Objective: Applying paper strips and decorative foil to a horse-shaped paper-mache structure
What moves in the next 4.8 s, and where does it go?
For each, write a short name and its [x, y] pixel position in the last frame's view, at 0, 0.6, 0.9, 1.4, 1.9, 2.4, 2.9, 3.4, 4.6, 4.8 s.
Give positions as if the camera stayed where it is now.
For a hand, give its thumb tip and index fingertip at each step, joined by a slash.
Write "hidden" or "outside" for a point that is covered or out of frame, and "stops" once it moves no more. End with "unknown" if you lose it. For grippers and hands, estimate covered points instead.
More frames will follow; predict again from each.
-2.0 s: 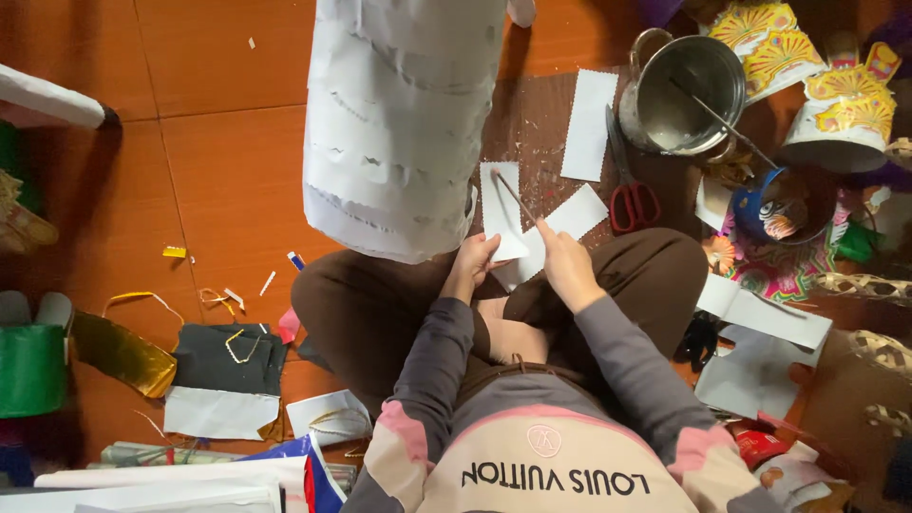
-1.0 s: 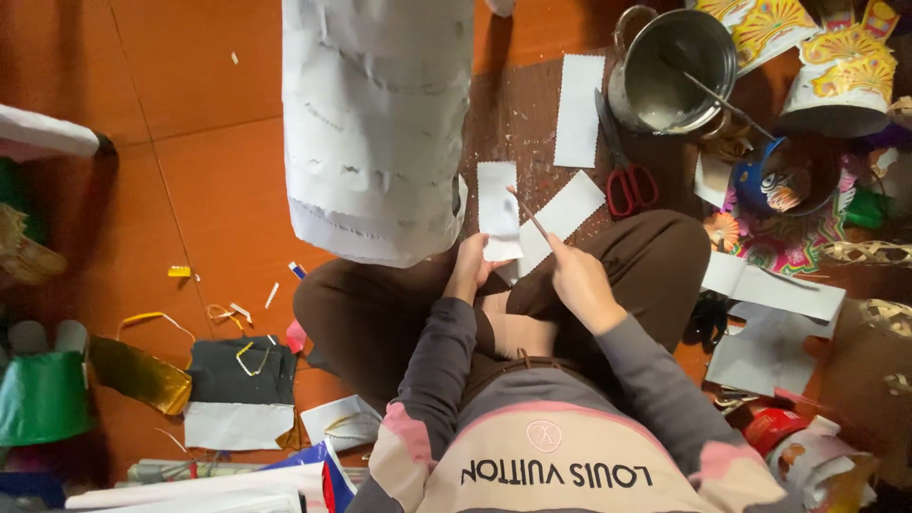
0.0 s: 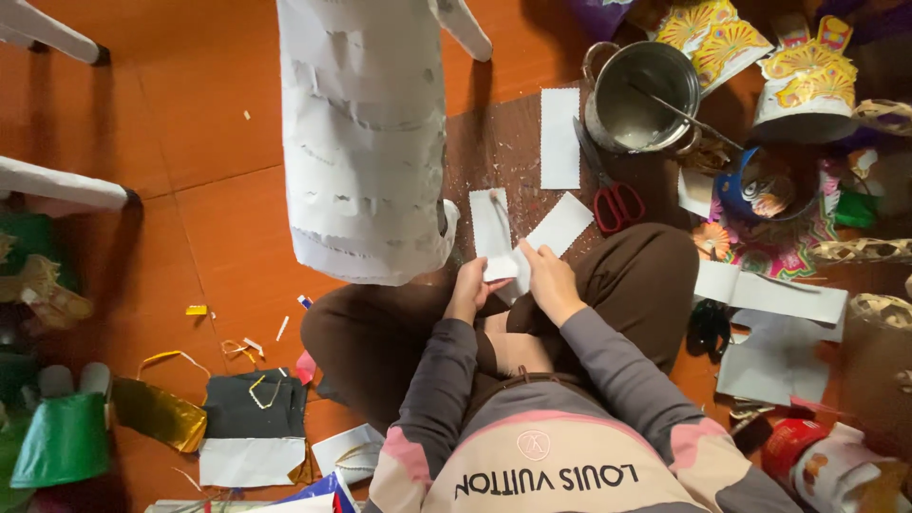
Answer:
wooden glue stick: [506, 221] [649, 139] [692, 144] stops
white paper strip: [492, 232] [492, 226] [555, 217] outside outside outside outside outside hidden hidden
left hand: [489, 257]/[484, 261] [494, 266]/[491, 262] [538, 237]/[538, 231] outside outside outside outside unknown
right hand: [536, 266]/[520, 241] [652, 190]/[654, 167] [549, 236]/[536, 204] outside outside outside outside unknown

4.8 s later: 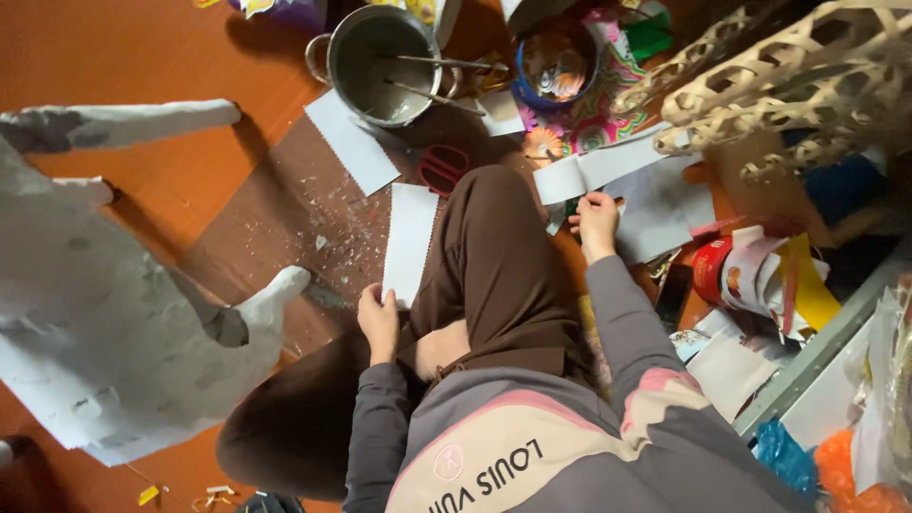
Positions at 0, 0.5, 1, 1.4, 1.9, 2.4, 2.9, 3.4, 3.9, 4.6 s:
long white paper strip: [606, 162] [595, 166] [489, 243] [487, 266] [442, 252] [369, 282] [340, 279] [289, 328] [346, 342] [334, 294]
red-handled scissors: [439, 164] [439, 164] [439, 164] [439, 164] [439, 164] [439, 164] [439, 164] [439, 164] [438, 209] [436, 339]
left hand: [391, 291]/[378, 286] [376, 302]/[362, 293] [442, 274]/[445, 255] [455, 298]/[450, 270] [415, 282]/[414, 285] [334, 319]/[347, 314] [305, 291]/[307, 283] [205, 316]/[214, 300] [289, 318]/[267, 285] [300, 310]/[285, 282]
right hand: [581, 199]/[587, 196] [575, 188]/[586, 188] [468, 311]/[463, 311] [493, 277]/[482, 263] [442, 288]/[446, 291] [376, 315]/[355, 266] [363, 306]/[353, 294] [408, 258]/[400, 255] [411, 173]/[402, 156] [460, 371]/[442, 361]

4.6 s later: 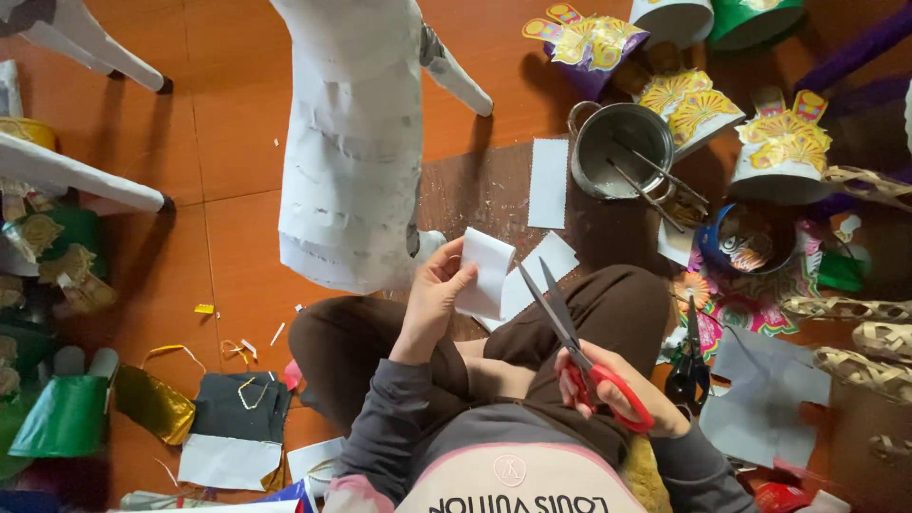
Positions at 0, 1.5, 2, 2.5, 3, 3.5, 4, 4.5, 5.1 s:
wooden glue stick: [644, 195] [644, 195] [644, 195] [644, 195] [644, 195] [644, 195] [631, 176] [524, 220] [478, 221]
long white paper strip: [483, 274] [485, 315] [488, 316] [499, 327] [475, 322] [504, 280] [495, 259] [476, 255] [477, 246]
red-handled scissors: [581, 356] [553, 407] [581, 363] [571, 364] [673, 362] [664, 369] stops
left hand: [474, 264]/[471, 239] [493, 294]/[493, 258] [504, 307]/[504, 265] [493, 328]/[511, 302] [479, 310]/[488, 277] [487, 305]/[478, 277] [484, 274]/[475, 268] [463, 272]/[469, 273] [478, 281]/[475, 275]
right hand: [609, 388]/[560, 378] [521, 403]/[520, 376] [591, 383]/[555, 373] [587, 355]/[544, 374] [666, 374]/[681, 377] [528, 237]/[538, 207] [655, 224]/[648, 197] [555, 257]/[546, 245] [509, 265]/[498, 240]

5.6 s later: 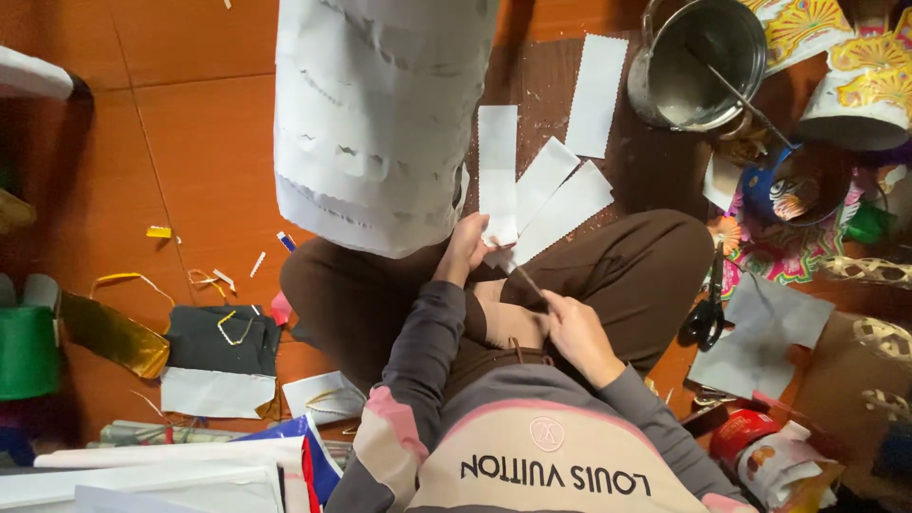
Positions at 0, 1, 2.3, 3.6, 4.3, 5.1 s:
wooden glue stick: [527, 279] hidden hidden hidden hidden [732, 137]
right hand: [551, 315]/[540, 294] [542, 213]/[538, 183] outside unknown

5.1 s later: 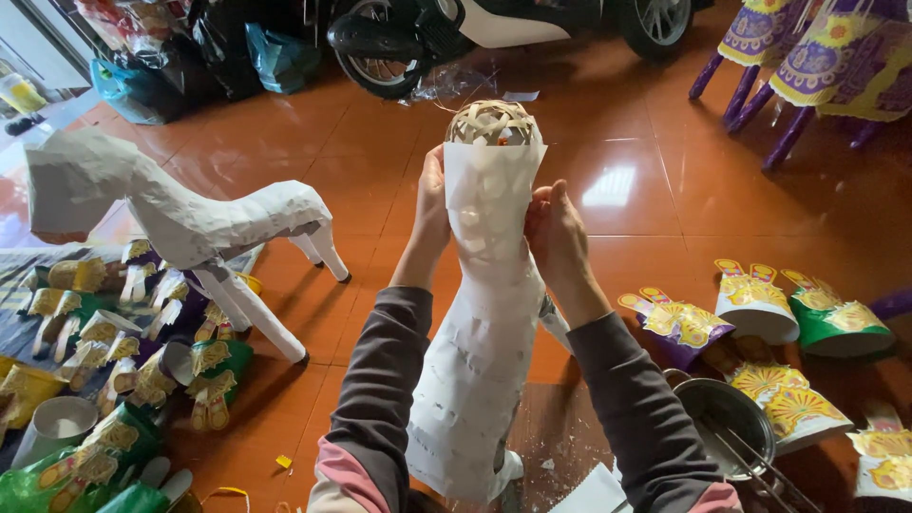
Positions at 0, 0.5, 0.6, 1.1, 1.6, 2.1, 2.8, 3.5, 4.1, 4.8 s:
left hand: [460, 161]/[453, 143] [454, 182]/[452, 158] [446, 191]/[449, 167] [417, 190]/[469, 187] outside outside outside outside outside outside
right hand: [562, 184]/[534, 195] [533, 191]/[540, 188] [545, 195]/[558, 173] [527, 204]/[560, 157] outside outside outside outside outside outside

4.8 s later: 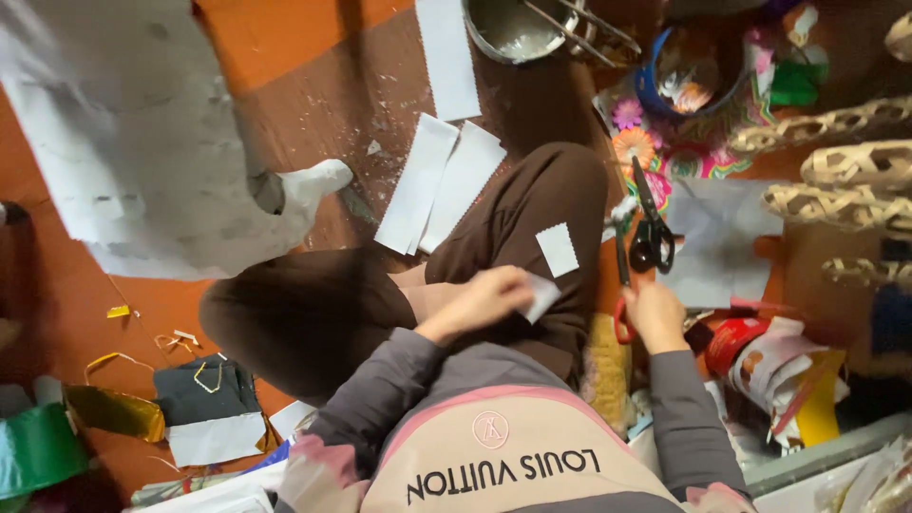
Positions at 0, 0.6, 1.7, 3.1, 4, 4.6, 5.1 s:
wooden glue stick: [570, 36] [537, 23] [452, 206] [439, 210] [457, 221] [548, 14] [552, 62]
red-handled scissors: [624, 292] [625, 314] [625, 314] [625, 314] [625, 314] [625, 314] hidden
small white paper piece: [537, 296] hidden [412, 184] [409, 191] [389, 186] [390, 191] [313, 213]
left hand: [536, 296]/[532, 287] [560, 307]/[548, 299] [409, 188]/[397, 158] [399, 193]/[389, 161] [379, 190]/[371, 158] [379, 194]/[371, 161] [302, 267]/[313, 241]
right hand: [618, 290]/[636, 295] [553, 47]/[554, 45] [515, 235]/[495, 216] [500, 242]/[480, 224] [516, 248]/[505, 235] [589, 59]/[590, 33] [315, 210]/[321, 211]

